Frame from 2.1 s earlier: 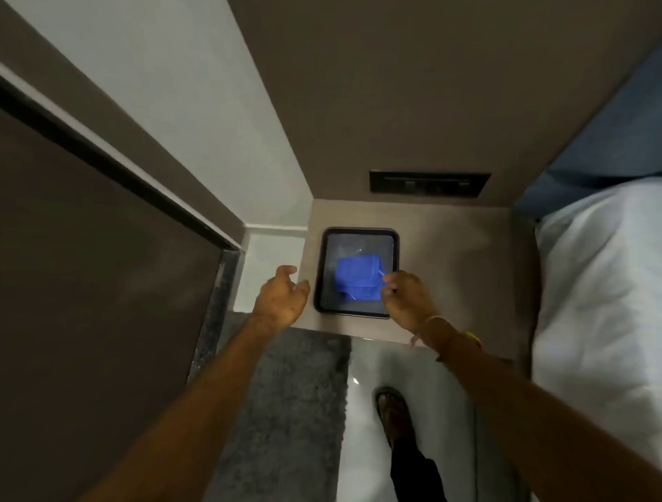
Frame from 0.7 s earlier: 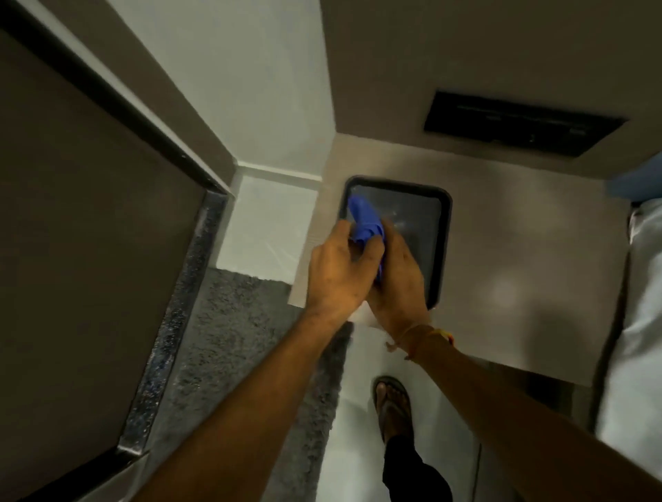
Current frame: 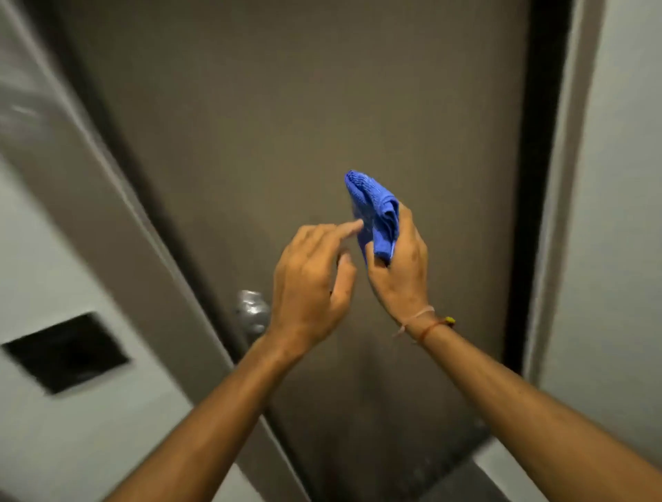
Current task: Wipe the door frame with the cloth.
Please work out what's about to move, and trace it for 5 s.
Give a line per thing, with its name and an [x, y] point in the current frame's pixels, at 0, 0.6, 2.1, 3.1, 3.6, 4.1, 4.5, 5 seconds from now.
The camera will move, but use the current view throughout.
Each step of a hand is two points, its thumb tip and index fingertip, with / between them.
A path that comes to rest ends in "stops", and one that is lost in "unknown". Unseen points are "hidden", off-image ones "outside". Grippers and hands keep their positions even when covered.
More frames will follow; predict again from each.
blue cloth: [374, 213] outside outside outside outside outside outside outside
left hand: [340, 250]/[354, 222] outside outside outside outside outside outside outside
right hand: [372, 241]/[382, 202] outside outside outside outside outside outside outside

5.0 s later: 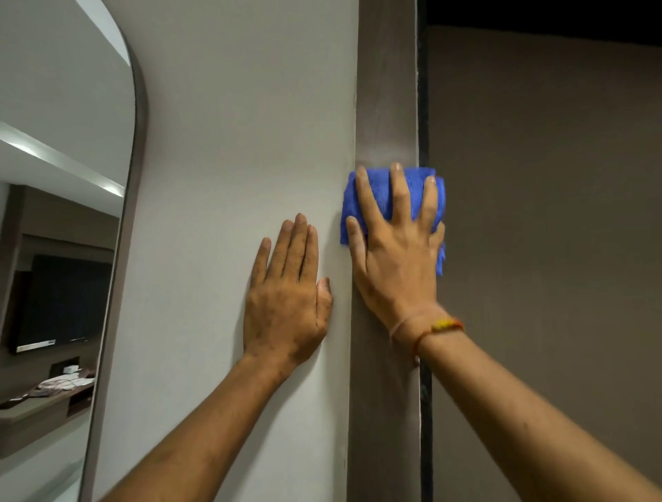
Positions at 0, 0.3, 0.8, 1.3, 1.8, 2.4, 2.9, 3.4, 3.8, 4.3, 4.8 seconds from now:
blue cloth: [393, 213] [396, 248] [394, 265] [393, 252] [392, 233] [391, 171] [391, 218] [390, 198] [389, 201] [388, 206] [388, 316]
right hand: [348, 219]/[363, 173] [351, 258]/[363, 211] [349, 275]/[360, 228] [347, 258]/[360, 210] [344, 243]/[360, 191] [349, 175]/[364, 128] [344, 225]/[359, 176] [341, 209]/[356, 157] [341, 207]/[355, 158] [342, 214]/[356, 164] [338, 341]/[353, 279]

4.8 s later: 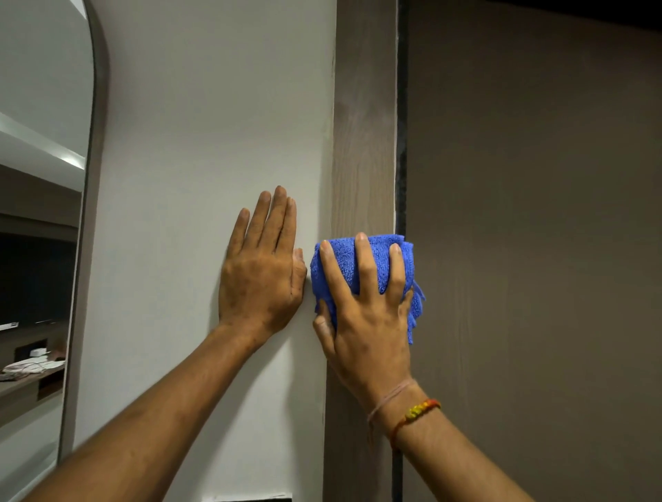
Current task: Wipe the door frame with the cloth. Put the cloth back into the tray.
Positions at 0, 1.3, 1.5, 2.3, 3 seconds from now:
blue cloth: [365, 282] outside outside hidden hidden
left hand: [297, 249]/[286, 200] outside outside unknown
right hand: [316, 307]/[331, 247] outside unknown

